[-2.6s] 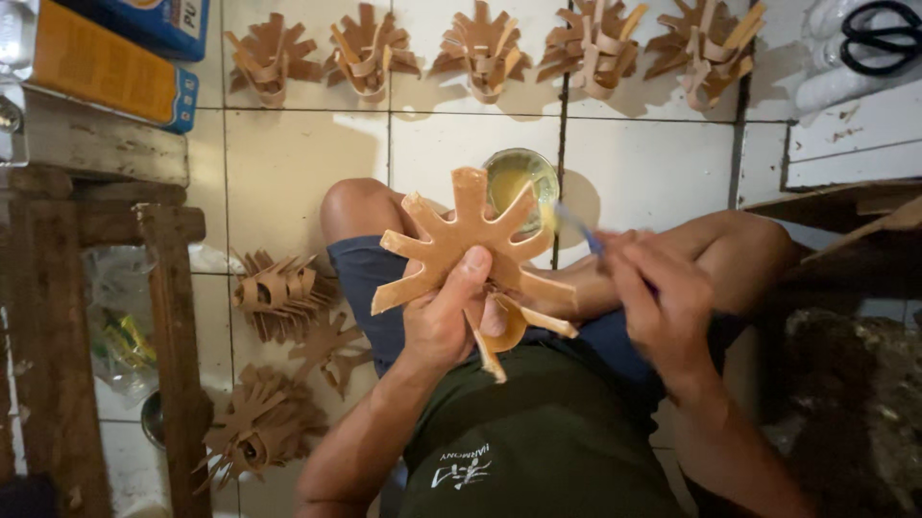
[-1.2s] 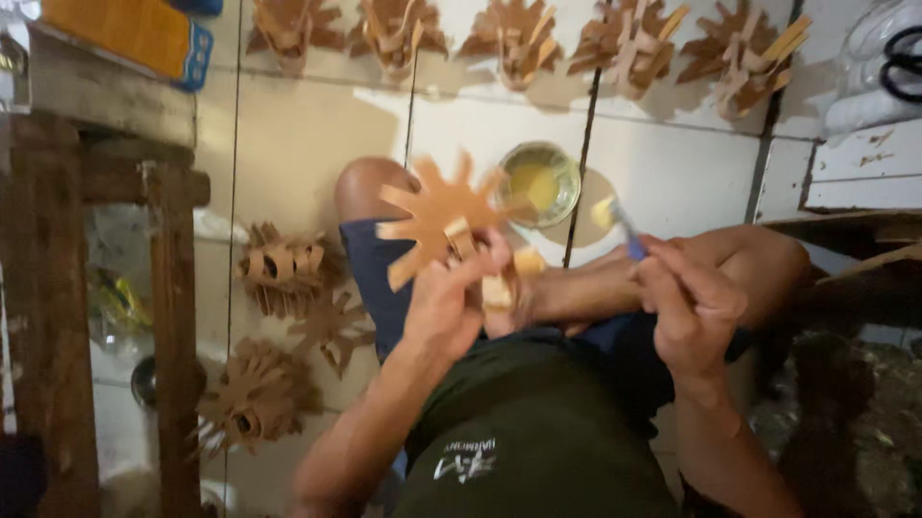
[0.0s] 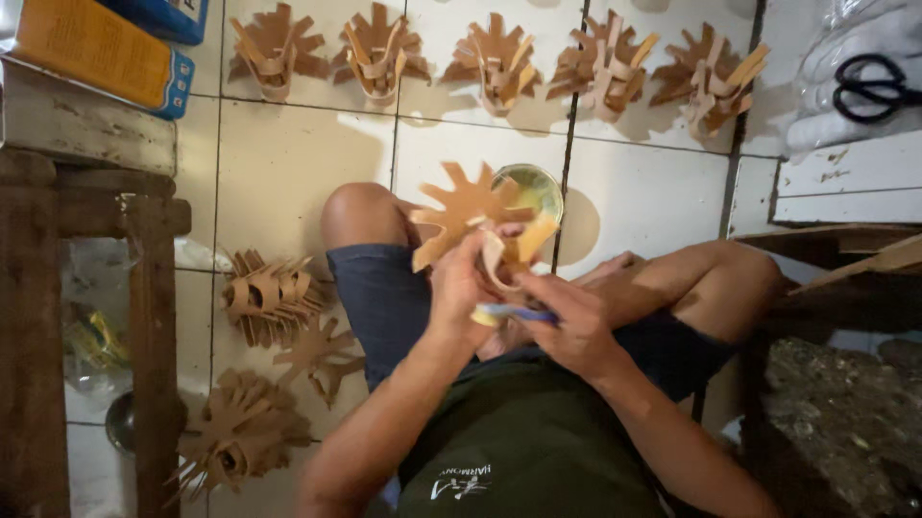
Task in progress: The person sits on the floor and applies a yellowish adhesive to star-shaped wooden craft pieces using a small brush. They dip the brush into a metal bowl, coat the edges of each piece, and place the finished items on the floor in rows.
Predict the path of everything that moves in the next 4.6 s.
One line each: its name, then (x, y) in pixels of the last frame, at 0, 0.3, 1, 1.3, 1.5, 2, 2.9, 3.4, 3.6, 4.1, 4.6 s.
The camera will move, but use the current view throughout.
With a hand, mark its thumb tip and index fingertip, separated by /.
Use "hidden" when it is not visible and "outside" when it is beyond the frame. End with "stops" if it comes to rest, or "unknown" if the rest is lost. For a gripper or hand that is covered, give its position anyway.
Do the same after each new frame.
blue toothbrush used as glue brush: (519, 314) (564, 174) (497, 48) (556, 139) (554, 225) (562, 239) (519, 276) (567, 231) (614, 197) (552, 298) (546, 263)
tan star-shaped piece with looped strap: (483, 230) (531, 121) (499, 57) stops
tan star-shaped piece with looped strap: (256, 296) (256, 296) (256, 296) (256, 296) (256, 296) (256, 296) (467, 294) (519, 314) (506, 303) (513, 316) (517, 333)
left hand: (480, 227)/(505, 221) (425, 221)/(415, 189) (398, 196)/(394, 178) (396, 184)/(389, 185) (381, 184)/(387, 186) (256, 288)/(246, 257) (435, 277)/(436, 249) (470, 289)/(485, 283) (470, 287)/(486, 287) (485, 284)/(505, 280) (508, 326)/(514, 316)
right hand: (529, 313)/(528, 279) (541, 179)/(545, 179) (469, 45)/(483, 40) (529, 129)/(537, 154) (536, 215)/(543, 237) (544, 231)/(539, 235) (488, 292)/(483, 261) (537, 263)/(525, 267) (594, 216)/(577, 221) (528, 308)/(538, 294) (533, 287)/(521, 266)

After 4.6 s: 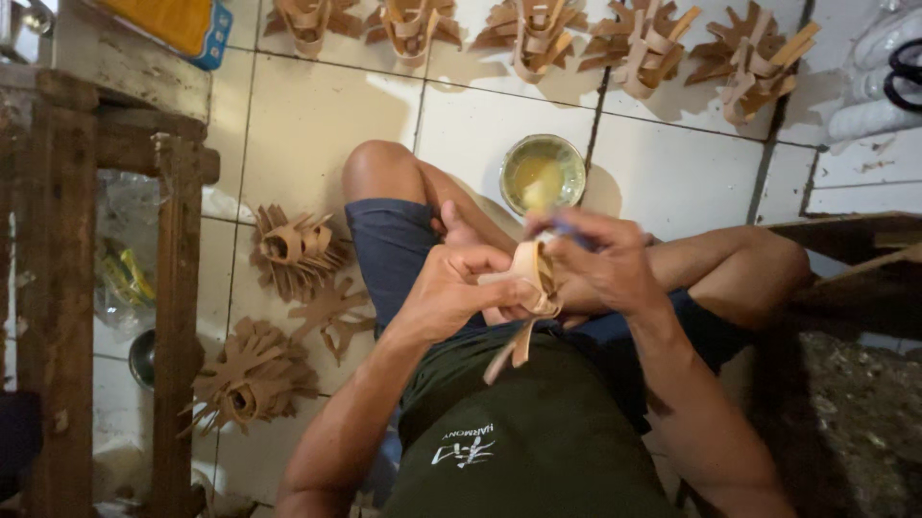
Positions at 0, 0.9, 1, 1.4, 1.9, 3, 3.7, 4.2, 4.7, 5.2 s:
blue toothbrush used as glue brush: (562, 226) (603, 219) (606, 218) (589, 227) (577, 238) (586, 205) (670, 205) (619, 215) (584, 223) (571, 231)
tan star-shaped piece with looped strap: (527, 299) (526, 311) (524, 306) (523, 309) (526, 308) (447, 270) (508, 277) stops
left hand: (518, 287)/(525, 279) (500, 272)/(512, 255) (509, 276)/(521, 256) (511, 279)/(522, 260) (517, 271)/(526, 256) (428, 237)/(432, 224) (489, 238)/(491, 225) (494, 243)/(494, 231) (490, 246)/(501, 234) (493, 245)/(501, 231)
right hand: (546, 250)/(537, 229) (577, 234)/(565, 222) (576, 235)/(557, 234) (559, 243)/(548, 245) (550, 243)/(550, 243) (617, 227)/(619, 225) (677, 225)/(674, 205) (630, 235)/(625, 219) (598, 243)/(594, 227) (586, 249)/(582, 231)

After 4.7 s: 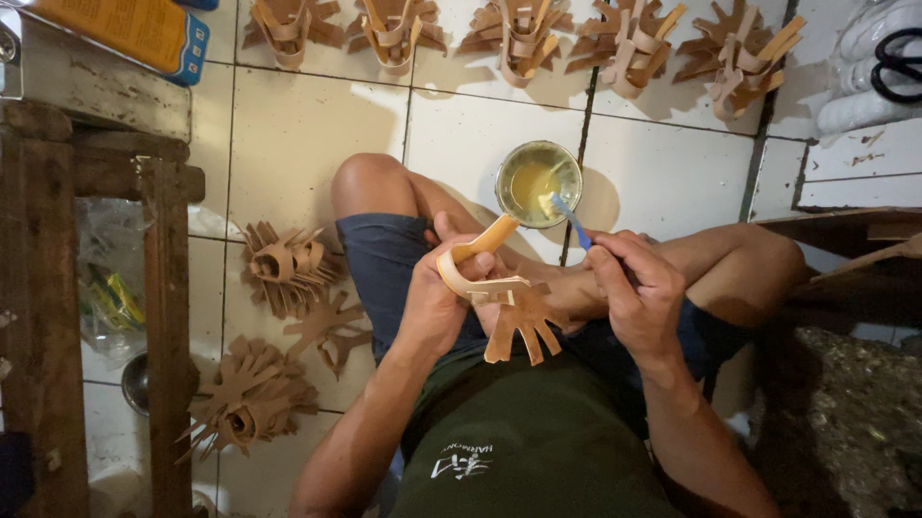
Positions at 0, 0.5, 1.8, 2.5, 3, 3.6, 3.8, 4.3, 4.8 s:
blue toothbrush used as glue brush: (579, 232) (566, 240) (610, 254) (603, 275) (592, 243) (639, 255) (592, 274) (609, 248) (571, 257)
tan star-shaped piece with looped strap: (504, 294) (506, 292) (502, 334) (517, 319) (524, 304) (525, 310) (530, 321) (526, 315) (530, 322)
left hand: (486, 258)/(496, 246) (488, 257)/(496, 241) (496, 277)/(510, 255) (508, 267)/(515, 243) (518, 294)/(515, 266) (509, 306)/(528, 277) (509, 317)/(539, 286) (501, 310)/(530, 281) (512, 321)/(536, 292)
right hand: (595, 252)/(590, 236) (582, 257)/(578, 239) (629, 265)/(621, 247) (618, 287)/(613, 270) (605, 262)/(592, 276) (654, 270)/(642, 246) (617, 284)/(607, 264) (627, 260)/(619, 246) (599, 265)/(590, 249)

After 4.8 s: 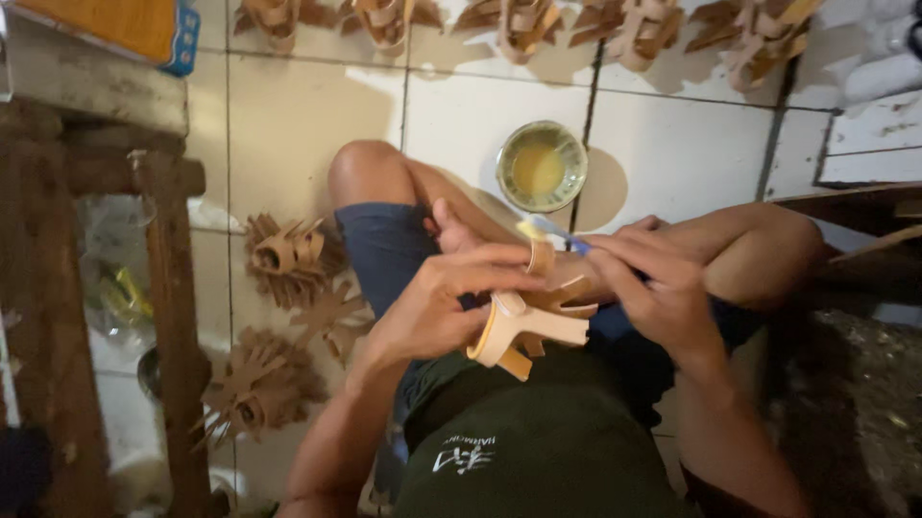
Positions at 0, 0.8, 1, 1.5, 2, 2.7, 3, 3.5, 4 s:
blue toothbrush used as glue brush: (573, 243) (587, 200) (576, 202) (568, 205) stops
tan star-shaped piece with looped strap: (530, 312) (512, 277) (518, 277) (517, 280) (522, 276) stops
left hand: (512, 311)/(536, 281) (497, 275)/(505, 258) (497, 276)/(507, 256) (504, 279)/(508, 263) (508, 283)/(502, 269) (504, 277)/(498, 264) stops
right hand: (602, 251)/(593, 235) (595, 203)/(588, 214) (583, 211)/(577, 208) (579, 212)/(579, 206) (573, 217)/(574, 207) stops

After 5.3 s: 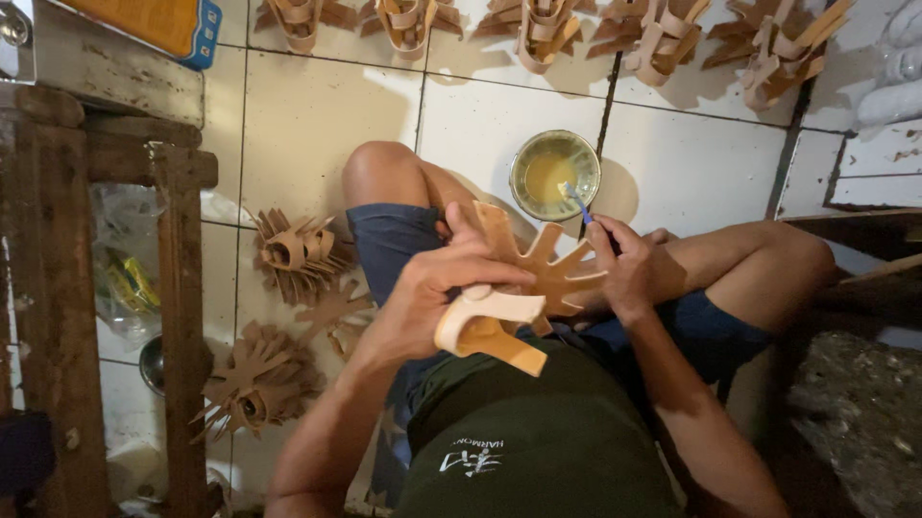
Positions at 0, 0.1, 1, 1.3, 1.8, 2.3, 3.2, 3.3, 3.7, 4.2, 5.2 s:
blue toothbrush used as glue brush: (582, 211) (586, 213) (825, 185) (739, 228) (697, 256) (715, 194) (668, 258) (690, 218) (726, 232) (667, 244) (695, 238)
tan star-shaped piece with looped strap: (516, 288) (474, 285) (506, 263) (568, 285) (552, 296) (548, 282) (553, 298) (552, 296) (593, 268) (527, 280) (513, 261)
left hand: (512, 321)/(524, 277) (477, 313)/(484, 266) (499, 296)/(522, 246) (555, 322)/(594, 261) (545, 325)/(579, 276) (542, 284)/(567, 255) (550, 307)/(574, 280) (549, 300)/(573, 278) (532, 285)/(541, 243) (545, 295)/(558, 257) (528, 266)/(537, 220)
right hand: (591, 220)/(591, 209) (593, 221)/(593, 206) (834, 208)/(837, 192) (755, 253)/(762, 222) (712, 267)/(704, 239) (738, 228)/(738, 206) (707, 265)/(704, 244) (710, 250)/(714, 223) (671, 241)/(668, 234) (677, 271)/(671, 237) (708, 258)/(708, 241)

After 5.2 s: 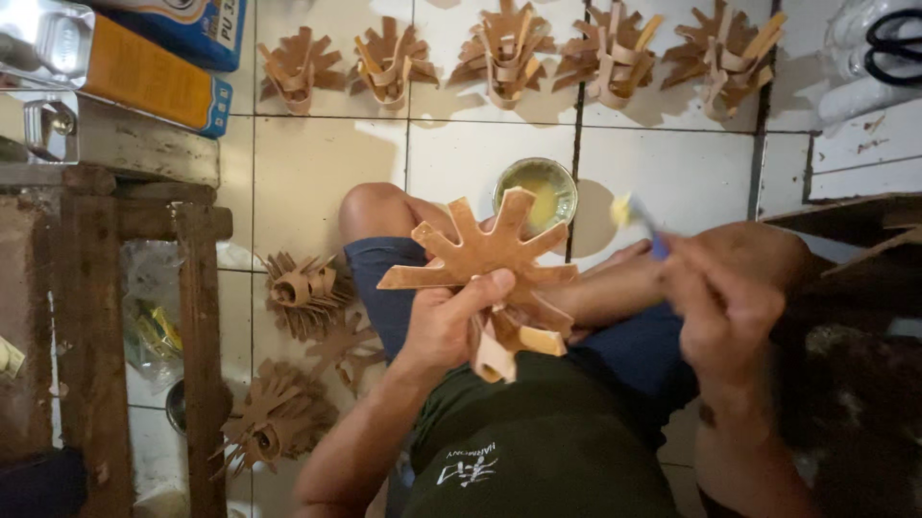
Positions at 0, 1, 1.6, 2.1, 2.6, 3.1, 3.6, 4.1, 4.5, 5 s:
blue toothbrush used as glue brush: (654, 240) (638, 263) (633, 275) (623, 268) (634, 276) (550, 205) (691, 234) (593, 262) (613, 215) (527, 289)
tan star-shaped piece with looped strap: (487, 276) (486, 257) (492, 261) (483, 238) (482, 236) (397, 249) (440, 218) (453, 224) (461, 230) (493, 211)
left hand: (500, 279)/(506, 237) (485, 255)/(504, 235) (490, 263)/(499, 228) (496, 238)/(520, 243) (488, 238)/(517, 254) (433, 269)/(440, 253) (497, 238)/(486, 225) (514, 249)/(499, 228) (494, 252)/(495, 238) (494, 217)/(523, 210)
right hand: (668, 258)/(666, 242) (657, 267)/(655, 244) (649, 276)/(642, 265) (646, 279)/(642, 263) (641, 276)/(639, 256) (553, 213)/(559, 217) (712, 255)/(713, 241) (609, 269)/(607, 251) (625, 238)/(625, 230) (528, 291)/(527, 264)

